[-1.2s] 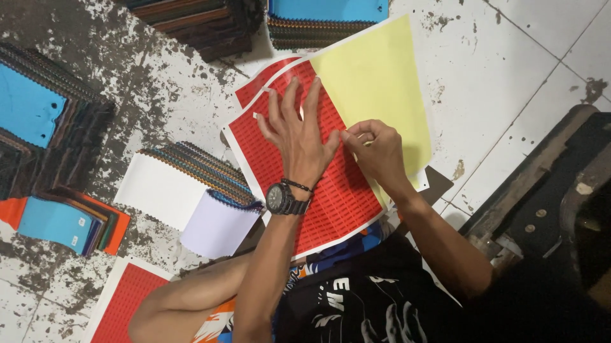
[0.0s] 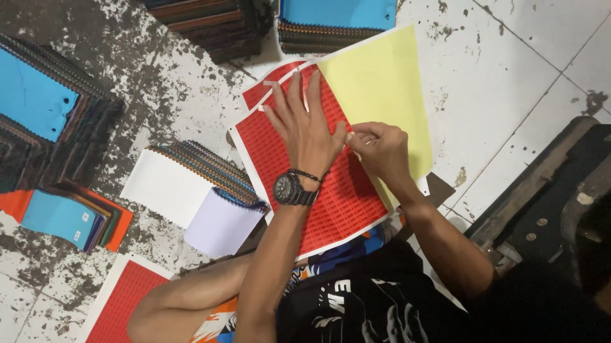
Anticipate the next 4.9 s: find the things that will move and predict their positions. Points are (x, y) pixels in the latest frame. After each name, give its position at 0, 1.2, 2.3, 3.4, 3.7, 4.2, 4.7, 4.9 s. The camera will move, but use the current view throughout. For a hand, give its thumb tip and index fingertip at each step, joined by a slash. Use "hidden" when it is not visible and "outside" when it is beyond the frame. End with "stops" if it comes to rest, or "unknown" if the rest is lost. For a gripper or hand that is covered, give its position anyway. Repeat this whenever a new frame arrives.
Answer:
small red sticker: hidden hidden hidden hidden hidden (121, 206) (138, 186) (141, 186)
left hand: (338, 127)/(315, 73) (119, 219)/(126, 196) (132, 223)/(130, 209) (140, 220)/(115, 200) (135, 221)/(107, 202) (132, 222)/(93, 204) (137, 219)/(102, 200) (138, 220)/(129, 200)
right hand: (347, 136)/(351, 130) (201, 183)/(190, 164) (139, 186)/(146, 181) (141, 175)/(141, 180) (137, 179)/(142, 180) (158, 199)/(156, 195) (145, 184)/(149, 180) (146, 183)/(153, 179)

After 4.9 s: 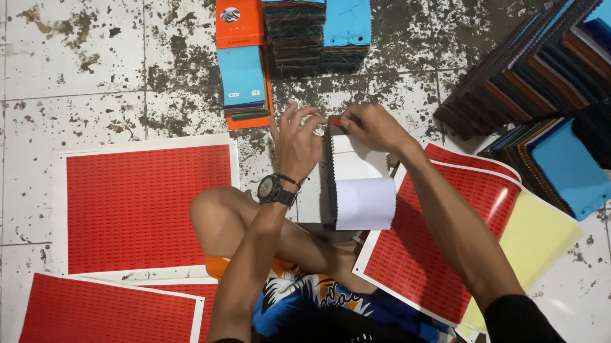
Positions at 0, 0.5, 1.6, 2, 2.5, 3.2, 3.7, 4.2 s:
left hand: (311, 137)/(325, 121) (312, 134)/(329, 127) (304, 133)/(301, 97) (317, 130)/(320, 98) (317, 132)/(321, 100) (314, 132)/(334, 126) (312, 131)/(330, 119) (312, 121)/(315, 96)
right hand: (345, 125)/(344, 127) (347, 129)/(347, 128) (350, 122)/(351, 120) (346, 133)/(343, 128) (348, 132)/(345, 133) (349, 128)/(347, 127) (347, 119)/(350, 118) (344, 148)/(341, 137)

